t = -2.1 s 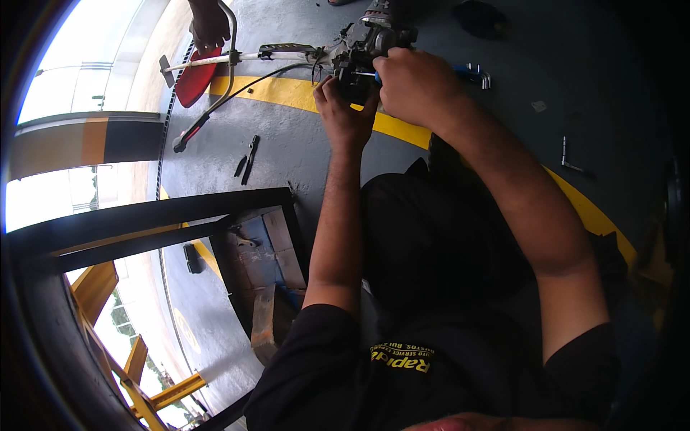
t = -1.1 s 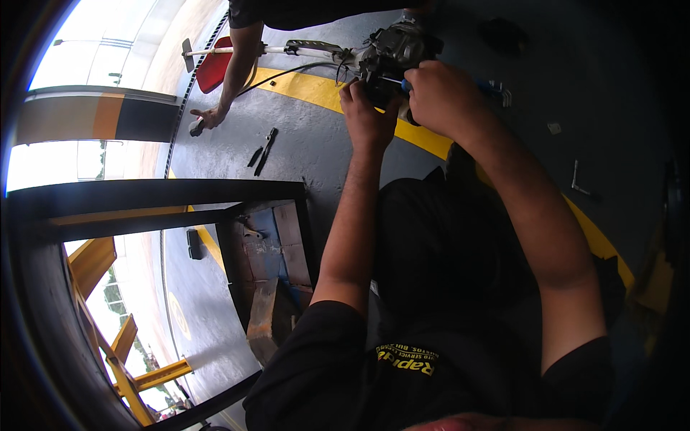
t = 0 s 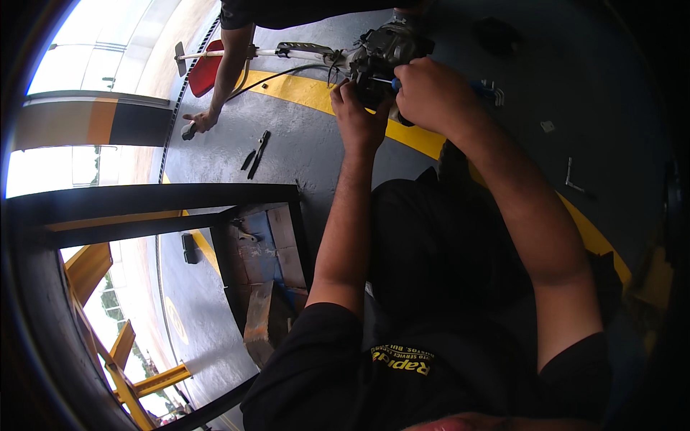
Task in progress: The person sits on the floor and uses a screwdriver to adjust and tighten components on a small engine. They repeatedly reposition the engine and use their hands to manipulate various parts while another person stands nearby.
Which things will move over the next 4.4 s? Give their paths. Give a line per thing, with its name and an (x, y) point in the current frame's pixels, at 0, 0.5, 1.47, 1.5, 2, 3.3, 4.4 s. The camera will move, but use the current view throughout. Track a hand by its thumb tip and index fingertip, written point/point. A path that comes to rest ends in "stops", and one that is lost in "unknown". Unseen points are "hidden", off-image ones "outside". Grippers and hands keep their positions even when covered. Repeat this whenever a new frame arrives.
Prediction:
blue-handled screwdriver: (395, 83) (397, 82) (545, 169) (542, 170) stops
left hand: (386, 102)/(354, 82) (387, 102)/(354, 83) (394, 192)/(395, 173) (397, 200)/(392, 175) (411, 88)/(389, 96) (405, 96)/(423, 93) outside
right hand: (404, 93)/(405, 80) (405, 86)/(411, 84) (556, 175)/(557, 162) (554, 175)/(555, 162) (557, 179)/(559, 166) (533, 168)/(536, 154) unknown

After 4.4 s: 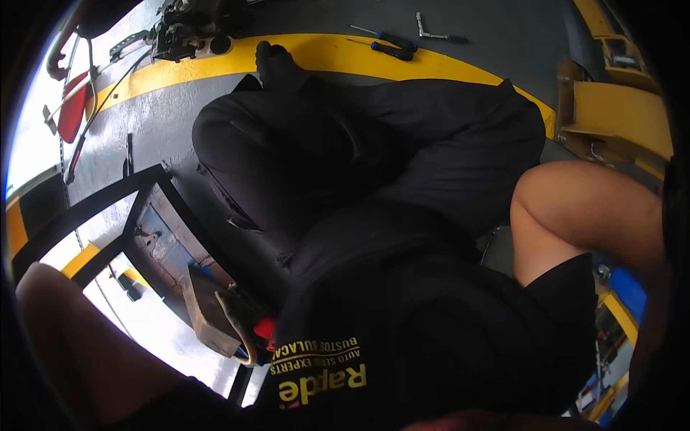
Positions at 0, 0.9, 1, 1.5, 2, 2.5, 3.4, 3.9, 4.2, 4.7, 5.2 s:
left hand: (359, 376)/(402, 372) (356, 222)/(356, 191) (353, 217)/(350, 185) (266, 323)/(245, 263) outside (299, 37)/(285, 35) (298, 40)/(288, 40) (282, 17)/(278, 20) (294, 36)/(286, 36) stops

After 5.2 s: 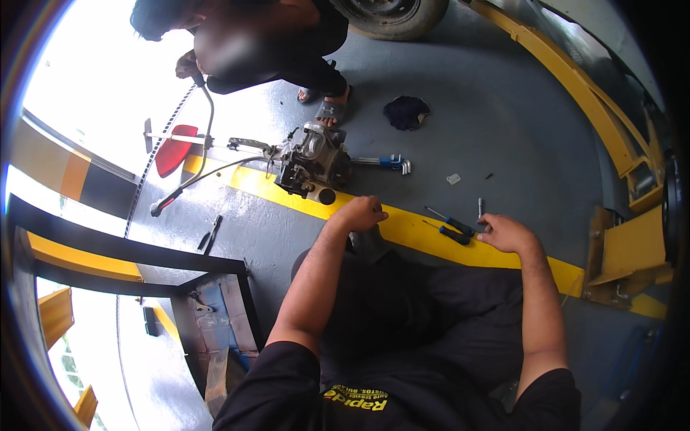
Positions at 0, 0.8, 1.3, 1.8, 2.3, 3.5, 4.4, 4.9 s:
left hand: (386, 216)/(378, 212) (385, 217)/(377, 213) (382, 211)/(375, 206) (379, 211)/(377, 210) (384, 213)/(377, 209) (300, 159)/(279, 174) (290, 171)/(281, 181) (298, 174)/(287, 182)

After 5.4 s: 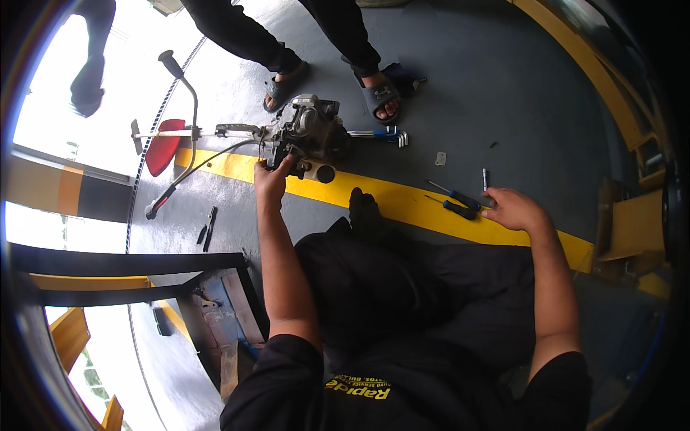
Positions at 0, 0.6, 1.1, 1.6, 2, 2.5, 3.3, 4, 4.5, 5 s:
left hand: (292, 157)/(275, 162) (302, 147)/(271, 158) (296, 138)/(269, 158) (296, 137)/(270, 158) (295, 139)/(271, 158) (296, 138)/(271, 159) (302, 137)/(272, 159) (304, 154)/(274, 157) (300, 163)/(278, 161) (322, 328)/(303, 345)
right hand: (486, 213)/(487, 195) (484, 214)/(486, 196) (485, 215)/(486, 199) (452, 231)/(451, 213) (348, 226)/(343, 209) (334, 214)/(327, 194) (296, 184)/(294, 160) (316, 188)/(316, 177) (323, 195)/(322, 186) (326, 124)/(324, 120)

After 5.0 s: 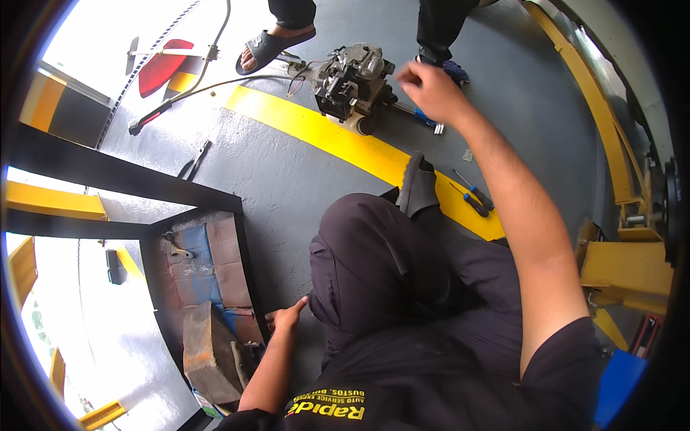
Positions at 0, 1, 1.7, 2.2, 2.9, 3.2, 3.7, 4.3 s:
left hand: (306, 298)/(276, 314) (310, 314)/(278, 339) (225, 112)/(211, 133) (136, 123)/(140, 128) (132, 129)/(138, 129) (132, 127)/(140, 127) (151, 129)/(164, 144) (230, 178)/(221, 185)
right hand: (404, 81)/(399, 77) (402, 74)/(370, 58) (350, 80)/(351, 70) (359, 84)/(359, 73) (356, 84)/(356, 72) (355, 83)/(355, 72) (344, 68)/(351, 66) (350, 53)/(357, 53)

